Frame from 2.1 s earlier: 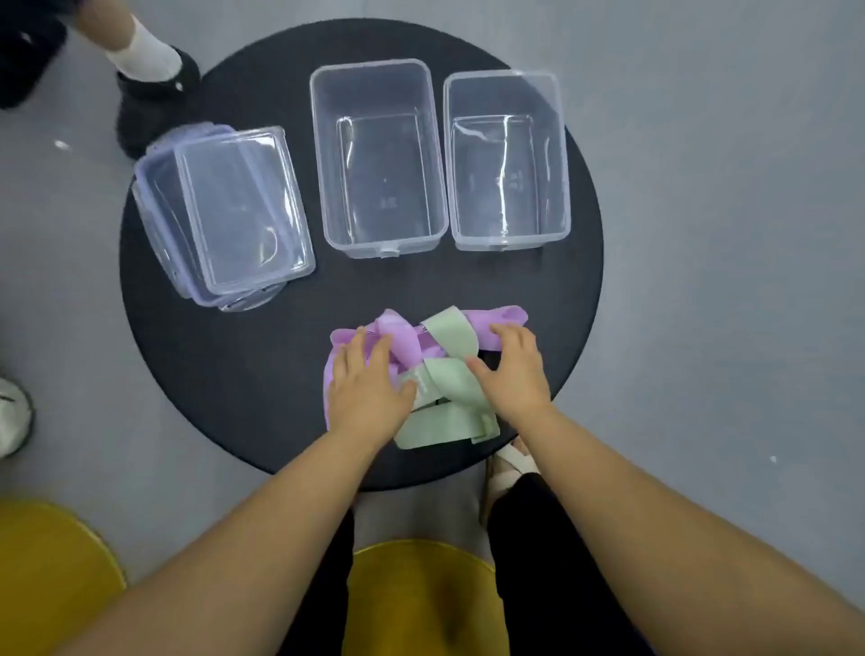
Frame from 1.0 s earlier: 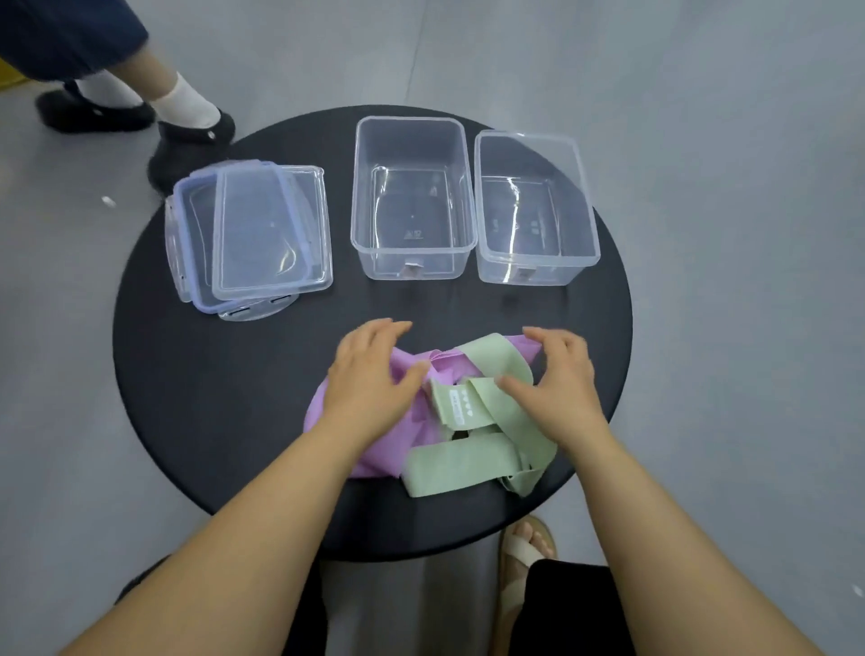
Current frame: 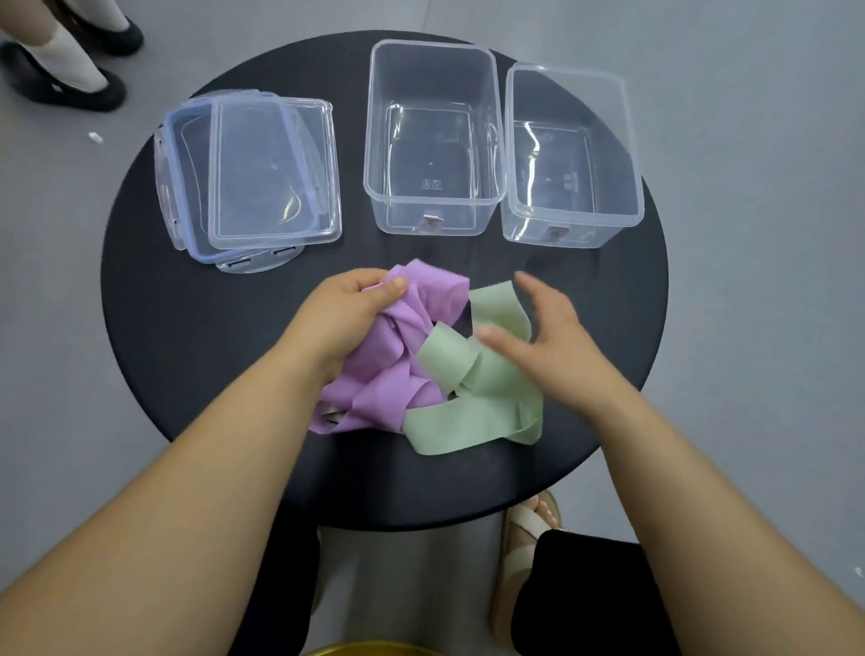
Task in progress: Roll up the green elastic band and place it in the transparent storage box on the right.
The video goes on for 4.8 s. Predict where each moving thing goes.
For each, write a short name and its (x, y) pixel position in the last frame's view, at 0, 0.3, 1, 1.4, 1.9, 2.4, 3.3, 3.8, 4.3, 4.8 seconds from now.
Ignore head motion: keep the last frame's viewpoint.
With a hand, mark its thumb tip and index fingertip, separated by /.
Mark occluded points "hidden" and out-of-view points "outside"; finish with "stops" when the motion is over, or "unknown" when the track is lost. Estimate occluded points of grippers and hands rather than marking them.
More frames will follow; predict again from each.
green elastic band marked 30 LB: hidden hidden (400, 400) (400, 400) (400, 400) (401, 400) (481, 325) (448, 309) hidden hidden
crumpled green elastic band: (484, 376) (469, 381) (483, 355) (485, 339) (506, 453) stops
bunch of purple elastic bands: (392, 349) (361, 362) (313, 382) (279, 382) (219, 406) (166, 394) hidden hidden hidden hidden
left hand: (404, 281)/(415, 288) (379, 278)/(388, 281) (419, 431)/(426, 336) (322, 284)/(327, 272) (347, 328)/(356, 293) (359, 347)/(367, 323) (452, 368)/(426, 339) (378, 310)/(388, 334) unknown
right hand: (477, 329)/(514, 271) (466, 383)/(460, 347) (445, 429)/(453, 346) (482, 394)/(493, 309) (407, 408)/(406, 356) (416, 381)/(425, 378) (515, 284)/(511, 300) (604, 265)/(600, 286) unknown

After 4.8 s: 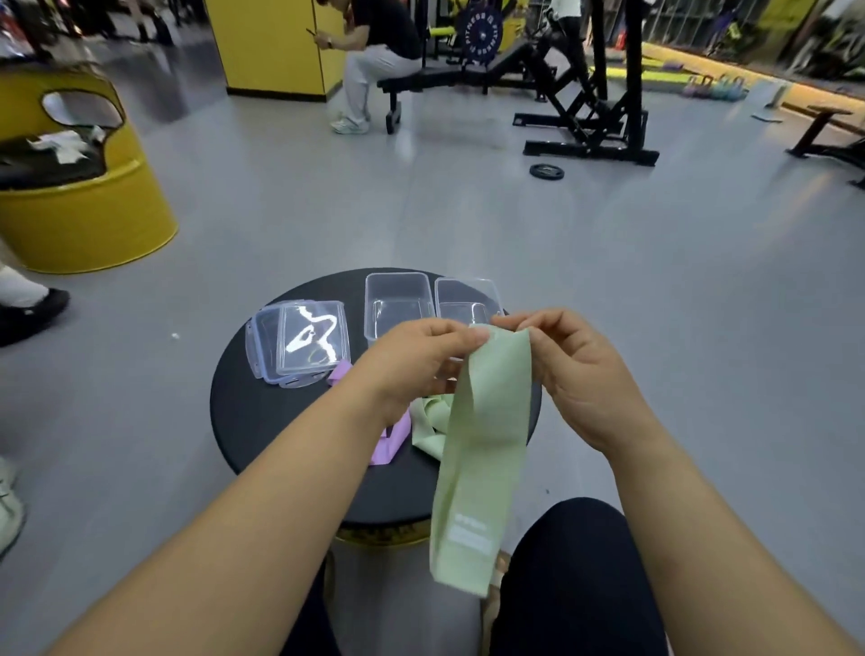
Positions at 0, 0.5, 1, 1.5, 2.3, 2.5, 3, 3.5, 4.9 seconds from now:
green elastic band marked 30 LB: (482, 446) (468, 393) (462, 461) (459, 504) (425, 537) (438, 537) (447, 496) (443, 488) (428, 486)
left hand: (487, 337)/(489, 350) (481, 364)/(484, 356) (465, 399)/(473, 395) (448, 424)/(464, 414) (446, 472)/(446, 456) (453, 463)/(450, 458) (456, 439)/(456, 430) (438, 435)/(453, 417) (443, 427)/(445, 404)
right hand: (516, 330)/(514, 334) (499, 349)/(500, 333) (482, 391)/(472, 392) (472, 426)/(462, 415) (454, 471)/(448, 470) (451, 473)/(447, 451) (452, 432)/(447, 438) (455, 429)/(446, 424) (451, 420)/(442, 412)

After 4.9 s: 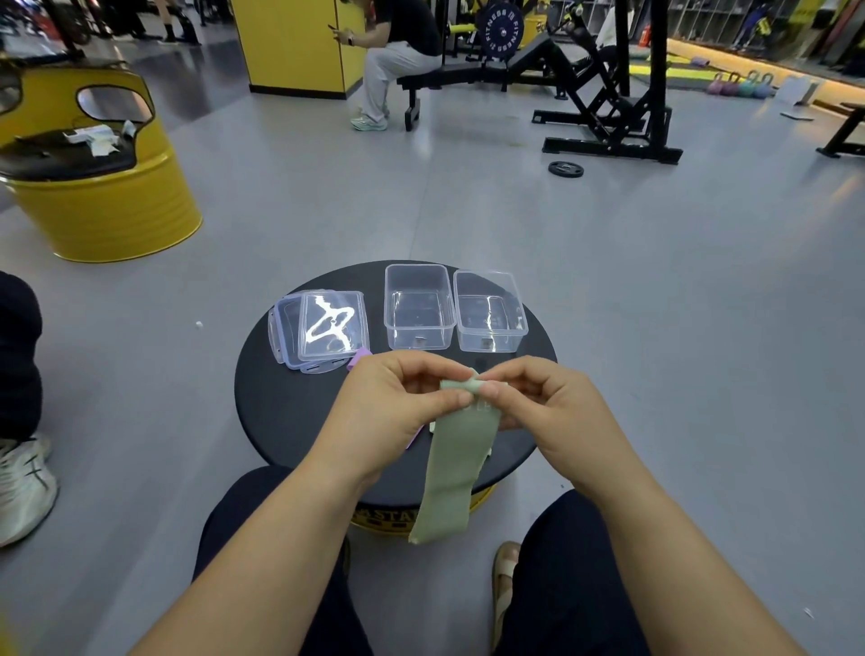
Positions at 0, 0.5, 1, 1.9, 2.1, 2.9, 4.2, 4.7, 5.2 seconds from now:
green elastic band marked 30 LB: (457, 453) (465, 444) (465, 441) (437, 476) (446, 474) (457, 456) (484, 411) (465, 397) (487, 416)
left hand: (471, 399)/(474, 376) (480, 394)/(481, 375) (467, 392)/(475, 371) (480, 436)/(492, 428) (479, 427)/(505, 438) (517, 414)/(511, 423) (487, 350)/(494, 341) (471, 324)/(486, 322) (478, 354)/(490, 327)
right hand: (481, 389)/(470, 384) (484, 393)/(485, 375) (491, 389)/(479, 377) (475, 500)/(433, 412) (479, 485)/(448, 408) (498, 458)/(469, 392) (486, 349)/(484, 345) (489, 341)/(484, 326) (491, 360)/(496, 331)

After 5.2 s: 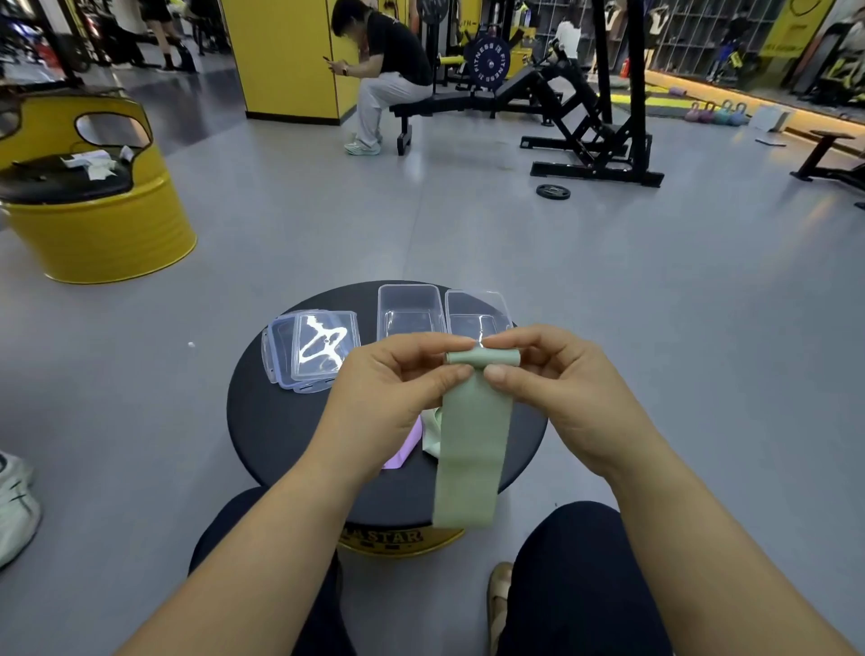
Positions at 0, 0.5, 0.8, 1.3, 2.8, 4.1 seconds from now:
green elastic band marked 30 LB: (474, 430) (476, 430) (456, 435) (467, 433) (443, 461) (455, 424)
left hand: (465, 371)/(476, 345) (472, 372)/(470, 346) (469, 381)/(471, 355) (475, 386)/(470, 355) (476, 418)/(495, 420) (470, 382)/(474, 368)
right hand: (478, 376)/(481, 349) (475, 383)/(482, 361) (479, 383)/(476, 349) (482, 386)/(484, 358) (475, 475)/(439, 391) (478, 376)/(461, 373)

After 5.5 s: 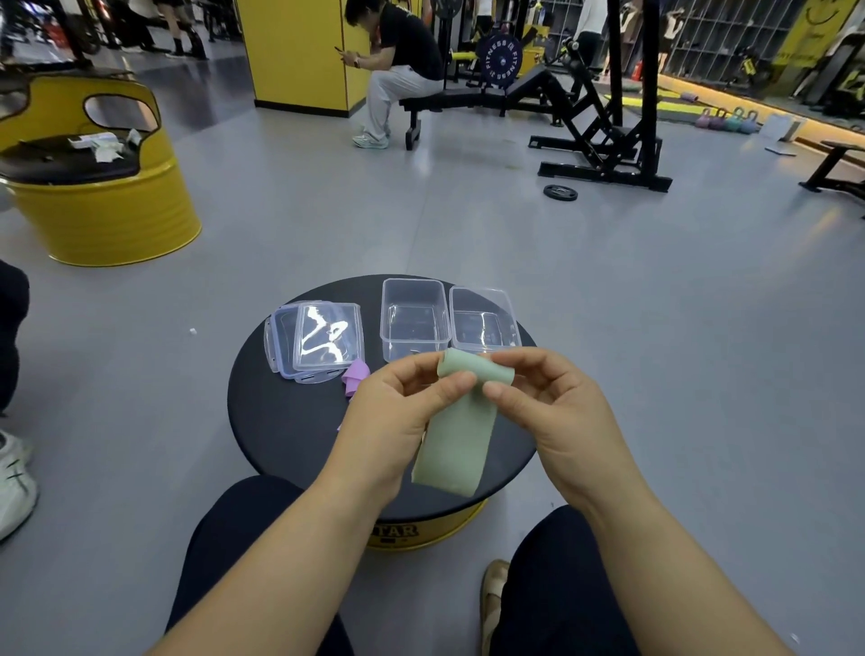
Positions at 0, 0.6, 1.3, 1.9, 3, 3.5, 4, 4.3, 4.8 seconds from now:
green elastic band marked 30 LB: (459, 419) (453, 424) (457, 453) (470, 436) (469, 447) (457, 419) (467, 419) (477, 419) (482, 420)
left hand: (474, 380)/(471, 360) (468, 382)/(475, 376) (487, 425)/(500, 440) (489, 461)/(496, 432) (504, 426)/(496, 437) (479, 384)/(480, 395) (464, 390)/(462, 363) (478, 394)/(478, 366) (487, 406)/(491, 369)
right hand: (484, 387)/(488, 360) (466, 418)/(483, 377) (495, 467)/(470, 379) (517, 453)/(482, 384) (496, 475)/(461, 391) (492, 397)/(480, 365) (464, 404)/(467, 373) (475, 405)/(474, 367) (496, 402)/(469, 379)

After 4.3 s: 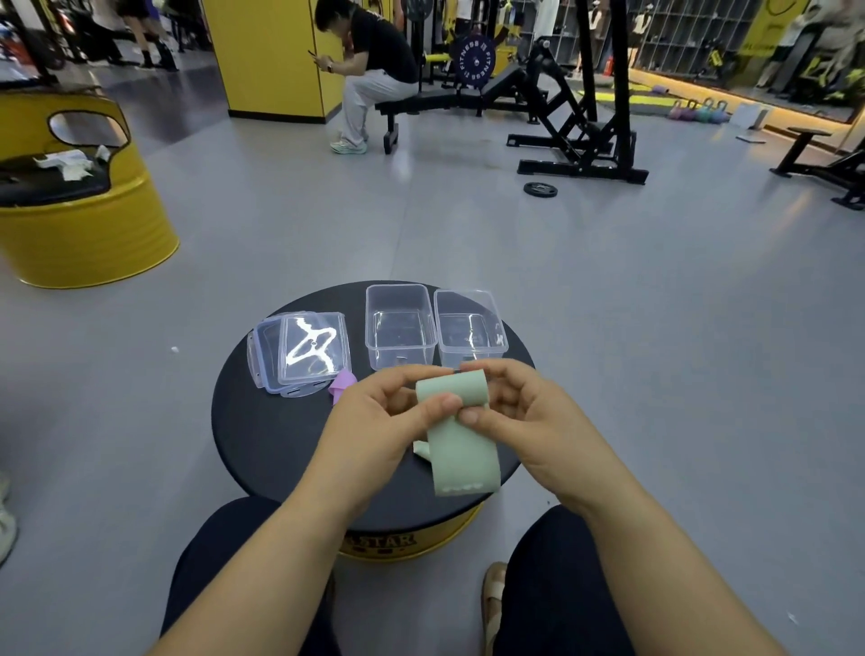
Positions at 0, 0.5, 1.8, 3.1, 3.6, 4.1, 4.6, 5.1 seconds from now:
green elastic band marked 30 LB: (459, 429) (465, 429) (462, 432) (460, 450) (459, 446) (466, 451) (457, 449) (448, 448)
left hand: (458, 404)/(459, 374) (469, 415)/(470, 377) (464, 420)/(445, 380) (460, 441)/(466, 433) (456, 436)/(472, 428) (459, 441)/(470, 432) (461, 446)/(466, 428) (461, 443)/(451, 425)
right hand: (457, 413)/(455, 375) (479, 409)/(450, 387) (472, 423)/(468, 397) (469, 481)/(442, 420) (455, 494)/(438, 404) (461, 481)/(436, 418) (451, 485)/(432, 411) (446, 478)/(434, 418)

